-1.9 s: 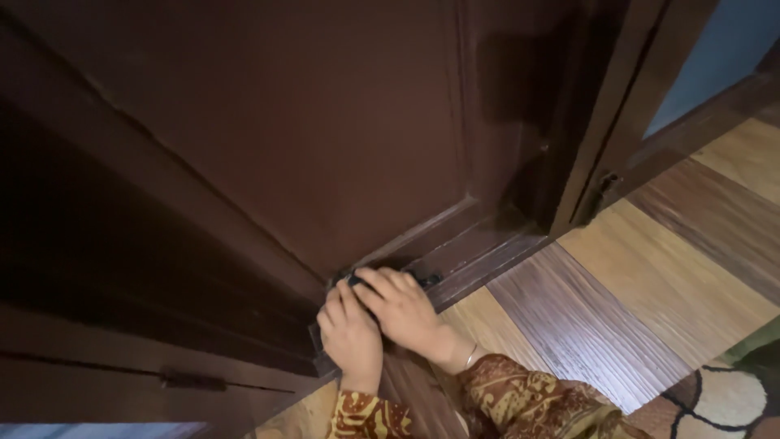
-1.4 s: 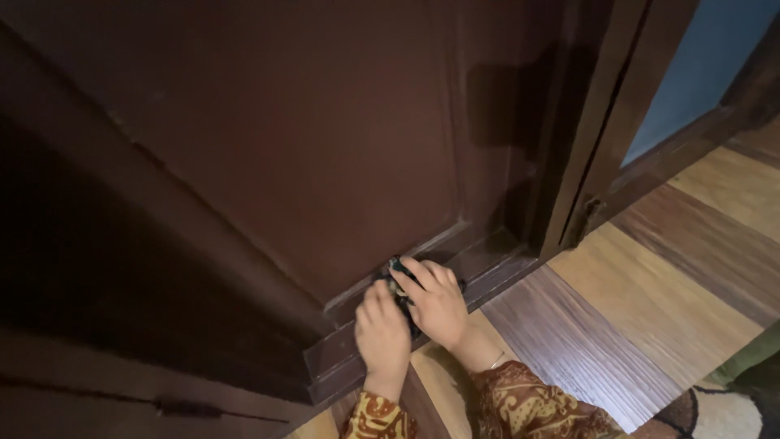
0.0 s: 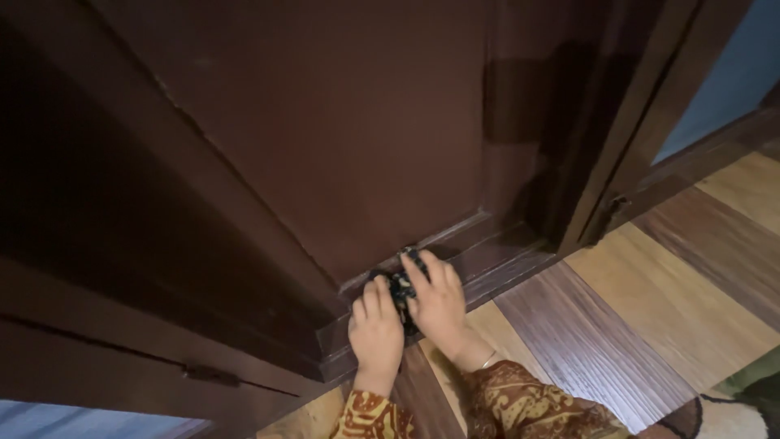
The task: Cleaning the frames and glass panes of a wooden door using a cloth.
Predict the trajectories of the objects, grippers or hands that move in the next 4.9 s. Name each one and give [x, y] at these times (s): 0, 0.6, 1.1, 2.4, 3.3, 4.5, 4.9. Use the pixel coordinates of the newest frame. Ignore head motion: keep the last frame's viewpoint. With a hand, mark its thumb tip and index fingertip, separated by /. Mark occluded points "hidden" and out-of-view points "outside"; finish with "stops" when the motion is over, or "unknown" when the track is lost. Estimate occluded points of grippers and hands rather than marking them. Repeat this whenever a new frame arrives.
dark patterned cloth: [401, 289] [411, 290] [438, 261] [344, 282] [386, 272] [377, 281] [358, 290]
left hand: [384, 307]/[374, 277] [390, 299]/[380, 269] [431, 282]/[426, 252] [349, 319]/[341, 298] [370, 283]/[367, 253] [366, 310]/[359, 278] [346, 309]/[335, 279]
right hand: [411, 301]/[403, 258] [423, 289]/[412, 252] [453, 268]/[454, 233] [343, 305]/[322, 284] [397, 250]/[382, 234] [397, 296]/[391, 265] [384, 295]/[363, 263]

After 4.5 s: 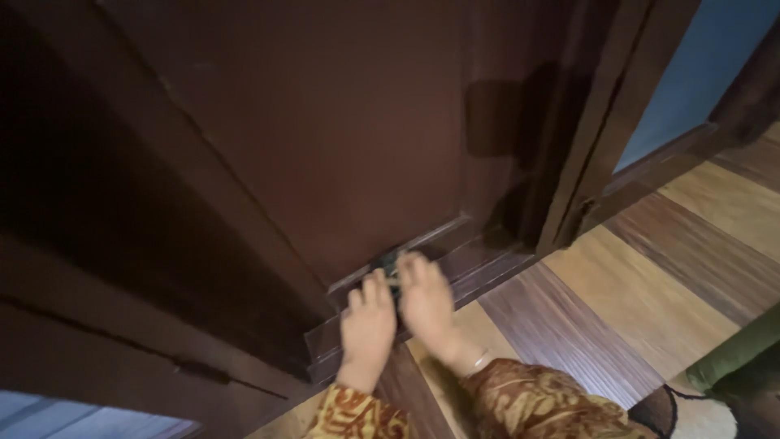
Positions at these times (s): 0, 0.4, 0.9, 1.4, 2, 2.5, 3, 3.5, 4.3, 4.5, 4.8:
dark patterned cloth: [391, 271] [373, 279] [428, 243] [445, 235] [482, 213] [522, 200] [517, 214] [520, 218] [494, 272] [499, 268] [484, 263]
left hand: [380, 299]/[374, 268] [360, 298]/[350, 269] [407, 269]/[400, 240] [426, 255]/[421, 226] [470, 233]/[470, 206] [506, 214]/[507, 186] [501, 236]/[501, 227] [503, 234]/[500, 227] [485, 277]/[476, 253] [477, 279]/[470, 250] [475, 266]/[463, 240]
right hand: [410, 286]/[405, 255] [400, 283]/[380, 252] [449, 253]/[438, 214] [466, 245]/[462, 199] [497, 218]/[509, 181] [546, 204]/[546, 171] [537, 227]/[535, 196] [529, 244]/[531, 225] [512, 272]/[497, 241] [520, 234]/[510, 224] [477, 231]/[498, 218]

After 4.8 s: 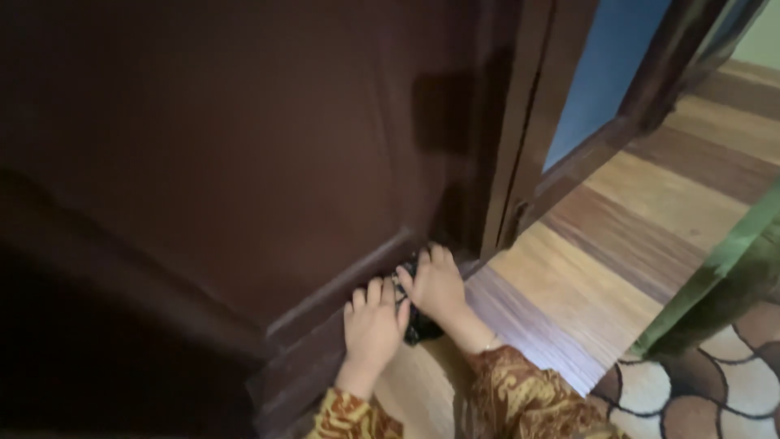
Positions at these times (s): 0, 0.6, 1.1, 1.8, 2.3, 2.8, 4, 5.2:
dark patterned cloth: [409, 302] [364, 322] [287, 374] [292, 366] [310, 364] [282, 332] [272, 405] [325, 330]
left hand: [401, 307]/[386, 281] [360, 325]/[340, 304] [277, 384]/[263, 367] [293, 387]/[282, 377] [309, 377]/[296, 363] [300, 369]/[285, 347] [296, 430]/[286, 422] [329, 343]/[306, 330]
right hand: [401, 270]/[420, 253] [358, 296]/[370, 277] [276, 358]/[264, 341] [294, 355]/[291, 329] [305, 346]/[289, 326] [284, 331]/[263, 306] [252, 387]/[238, 381] [336, 317]/[316, 306]

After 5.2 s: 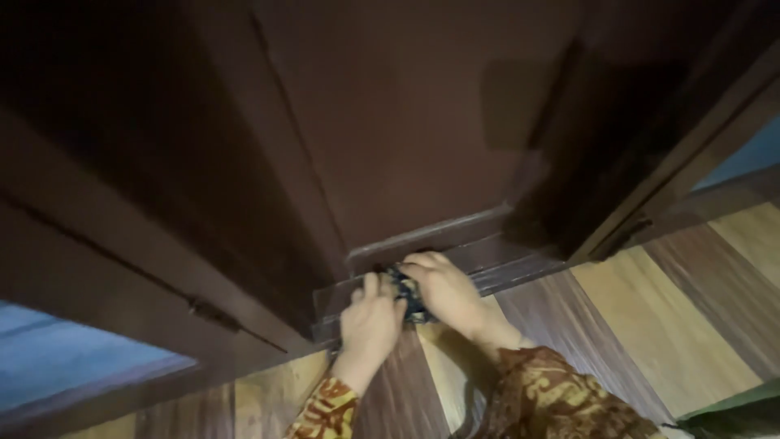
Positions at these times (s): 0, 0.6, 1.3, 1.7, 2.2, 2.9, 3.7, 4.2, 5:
dark patterned cloth: [405, 293] [497, 276] [423, 293] [480, 263] [418, 305] [504, 287] [471, 278] [441, 285] [461, 285]
left hand: [404, 306]/[385, 286] [483, 296]/[470, 271] [422, 303]/[401, 277] [477, 284]/[454, 262] [415, 319]/[396, 298] [489, 310]/[479, 281] [467, 299]/[447, 265] [420, 306]/[406, 277] [446, 299]/[426, 281]
right hand: [422, 284]/[405, 268] [521, 287]/[516, 253] [443, 284]/[434, 261] [500, 262]/[498, 236] [441, 299]/[425, 273] [526, 290]/[529, 269] [490, 265]/[493, 249] [467, 251]/[487, 237] [484, 255]/[483, 230]

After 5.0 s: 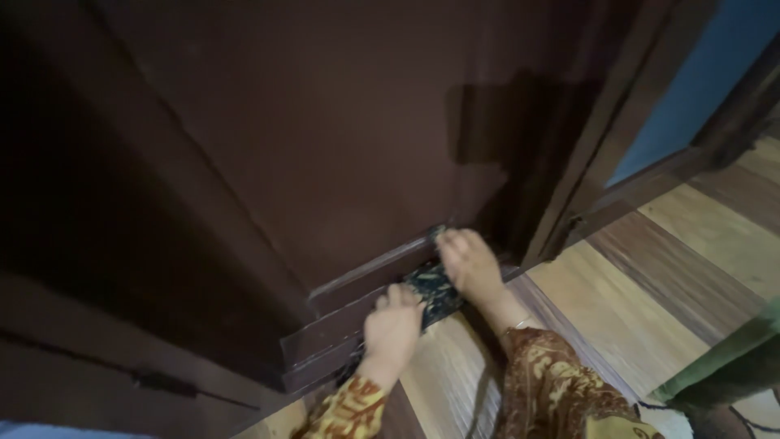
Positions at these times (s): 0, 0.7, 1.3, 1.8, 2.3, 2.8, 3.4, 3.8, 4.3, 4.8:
dark patterned cloth: [430, 289] [467, 248] [462, 265] [378, 327] [380, 319] [343, 348] [325, 360] [324, 366] [440, 313] [336, 363]
left hand: [421, 305]/[401, 292] [464, 273]/[447, 266] [456, 280]/[443, 267] [373, 347]/[356, 334] [372, 349]/[369, 342] [347, 381]/[341, 374] [324, 394]/[319, 389] [324, 395]/[318, 388] [415, 336]/[409, 324] [323, 382]/[319, 376]
right hand: [443, 258]/[437, 237] [487, 204]/[484, 190] [485, 247]/[496, 225] [396, 297]/[402, 291] [394, 294]/[388, 283] [358, 324]/[359, 309] [320, 342]/[309, 335] [323, 346]/[317, 344] [450, 298]/[437, 284] [356, 359]/[340, 341]

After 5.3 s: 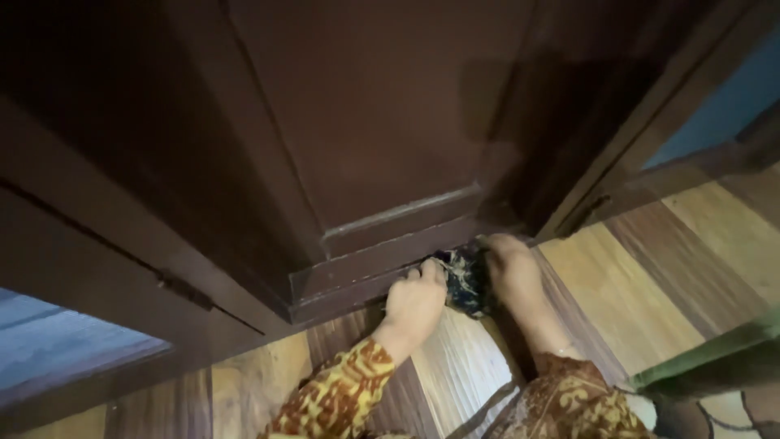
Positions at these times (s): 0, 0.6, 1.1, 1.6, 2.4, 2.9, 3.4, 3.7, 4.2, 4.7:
dark patterned cloth: [464, 279] [368, 292] [277, 219] [301, 250] [240, 245] [277, 324] [333, 306] [466, 285] [492, 216] [476, 269]
left hand: [429, 291]/[430, 269] [362, 328]/[350, 304] [310, 276]/[282, 254] [311, 297]/[304, 271] [284, 320]/[273, 293] [307, 383]/[291, 349] [339, 375]/[347, 346] [423, 331]/[447, 308] [486, 268]/[505, 240] [461, 314]/[482, 293]
right hand: [482, 265]/[476, 249] [395, 279]/[385, 262] [270, 180]/[231, 151] [289, 212]/[262, 199] [230, 208]/[214, 191] [274, 297]/[259, 286] [356, 312]/[341, 297] [479, 238]/[472, 227] [499, 160]/[507, 125] [492, 232]/[490, 209]

